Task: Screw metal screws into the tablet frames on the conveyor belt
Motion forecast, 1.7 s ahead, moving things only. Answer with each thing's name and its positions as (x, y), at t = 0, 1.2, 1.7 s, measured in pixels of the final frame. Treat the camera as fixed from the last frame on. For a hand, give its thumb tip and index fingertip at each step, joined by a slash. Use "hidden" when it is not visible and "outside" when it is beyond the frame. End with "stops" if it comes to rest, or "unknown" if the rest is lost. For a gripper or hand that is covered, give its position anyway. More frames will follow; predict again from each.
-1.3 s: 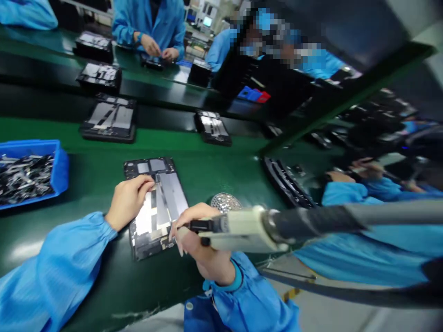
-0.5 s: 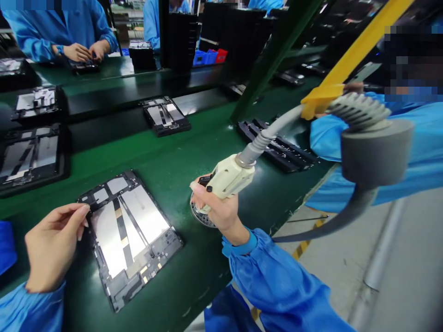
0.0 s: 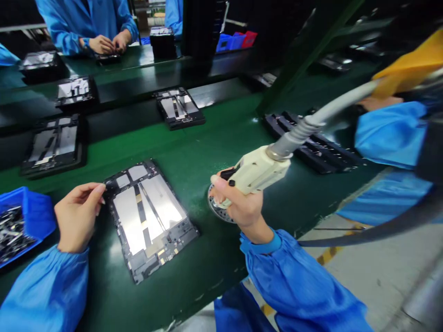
cream electric screwdriver: (255, 172) (80, 145) (80, 149)
left hand: (106, 187)/(100, 187) (116, 183)/(115, 187) (115, 185)/(118, 187)
right hand: (209, 177)/(219, 185) (50, 159)/(74, 169) (53, 165)/(82, 176)

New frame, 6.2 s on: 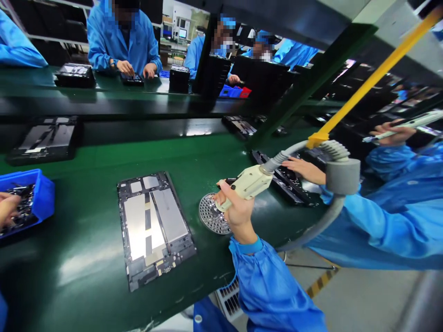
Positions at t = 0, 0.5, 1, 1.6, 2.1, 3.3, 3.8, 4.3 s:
cream electric screwdriver: (248, 184) (255, 183) (196, 245) (201, 244) hidden (254, 190) (253, 181) hidden
small thin metal bracket: hidden hidden (109, 220) (173, 220) (166, 218) (120, 176) (119, 180) (125, 181)
right hand: (219, 181)/(223, 192) (224, 180)/(227, 189) (157, 253)/(161, 247) (153, 254)/(163, 255) unknown

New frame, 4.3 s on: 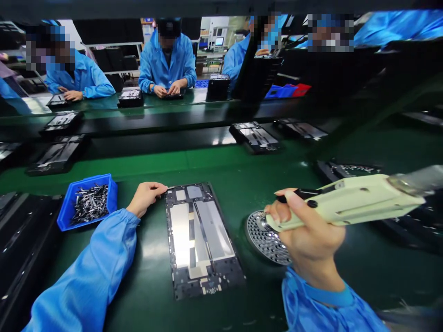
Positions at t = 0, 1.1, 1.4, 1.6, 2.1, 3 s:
cream electric screwdriver: hidden (328, 209) (325, 208) (325, 210) (255, 187) (173, 159)

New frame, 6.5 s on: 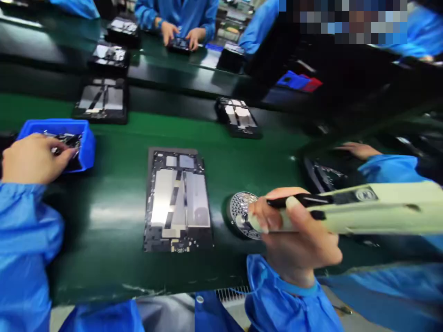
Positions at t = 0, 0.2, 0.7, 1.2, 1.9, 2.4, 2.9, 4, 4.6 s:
cream electric screwdriver: (360, 209) (266, 235) (222, 241) (269, 236) (313, 222) (318, 225) (321, 228) (317, 240) (278, 236)
left hand: (70, 151)/(64, 152) (67, 148)/(62, 148) (159, 180)/(166, 177) (190, 208)/(197, 207) (199, 232)/(205, 222) (199, 227)/(196, 234) (198, 226)/(198, 234) (204, 233)/(201, 237) (196, 232)/(193, 230)
right hand: (281, 202)/(266, 202) (211, 240)/(197, 228) (185, 244)/(177, 235) (238, 233)/(209, 218) (267, 215)/(238, 205) (269, 221)/(239, 209) (270, 224)/(238, 211) (278, 236)/(239, 222) (247, 240)/(215, 227)

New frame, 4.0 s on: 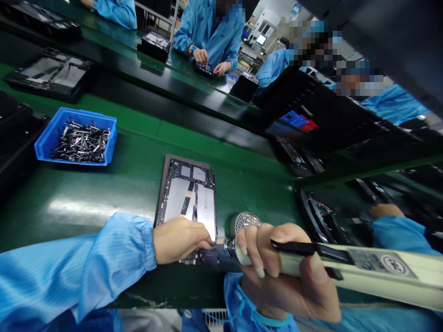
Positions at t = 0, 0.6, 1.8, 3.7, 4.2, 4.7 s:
cream electric screwdriver: (363, 270) (328, 261) (410, 282) hidden (216, 118) (202, 121)
left hand: (212, 246)/(207, 250) (204, 244)/(200, 241) (200, 218)/(199, 221) (174, 157)/(170, 160) (175, 159)/(172, 163) (172, 161)/(174, 163)
right hand: (317, 261)/(278, 242) (288, 260)/(254, 243) (355, 260)/(319, 234) unknown

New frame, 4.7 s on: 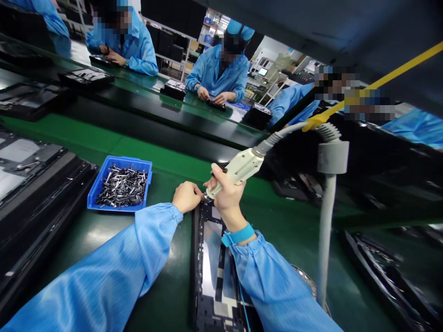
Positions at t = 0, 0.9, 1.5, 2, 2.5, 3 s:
cream electric screwdriver: (240, 169) outside (439, 282) outside outside outside
black tablet frame with silver panels: (221, 272) (236, 218) (231, 159) stops
left hand: (198, 196)/(201, 199) (207, 242)/(223, 232) (271, 264)/(269, 258) (289, 278)/(277, 279) (361, 313)/(312, 301) (292, 260)/(287, 265)
right hand: (212, 165)/(215, 177) outside/(383, 269) (423, 255)/(355, 245) (425, 261)/(354, 250) outside/(421, 276) outside/(442, 313)

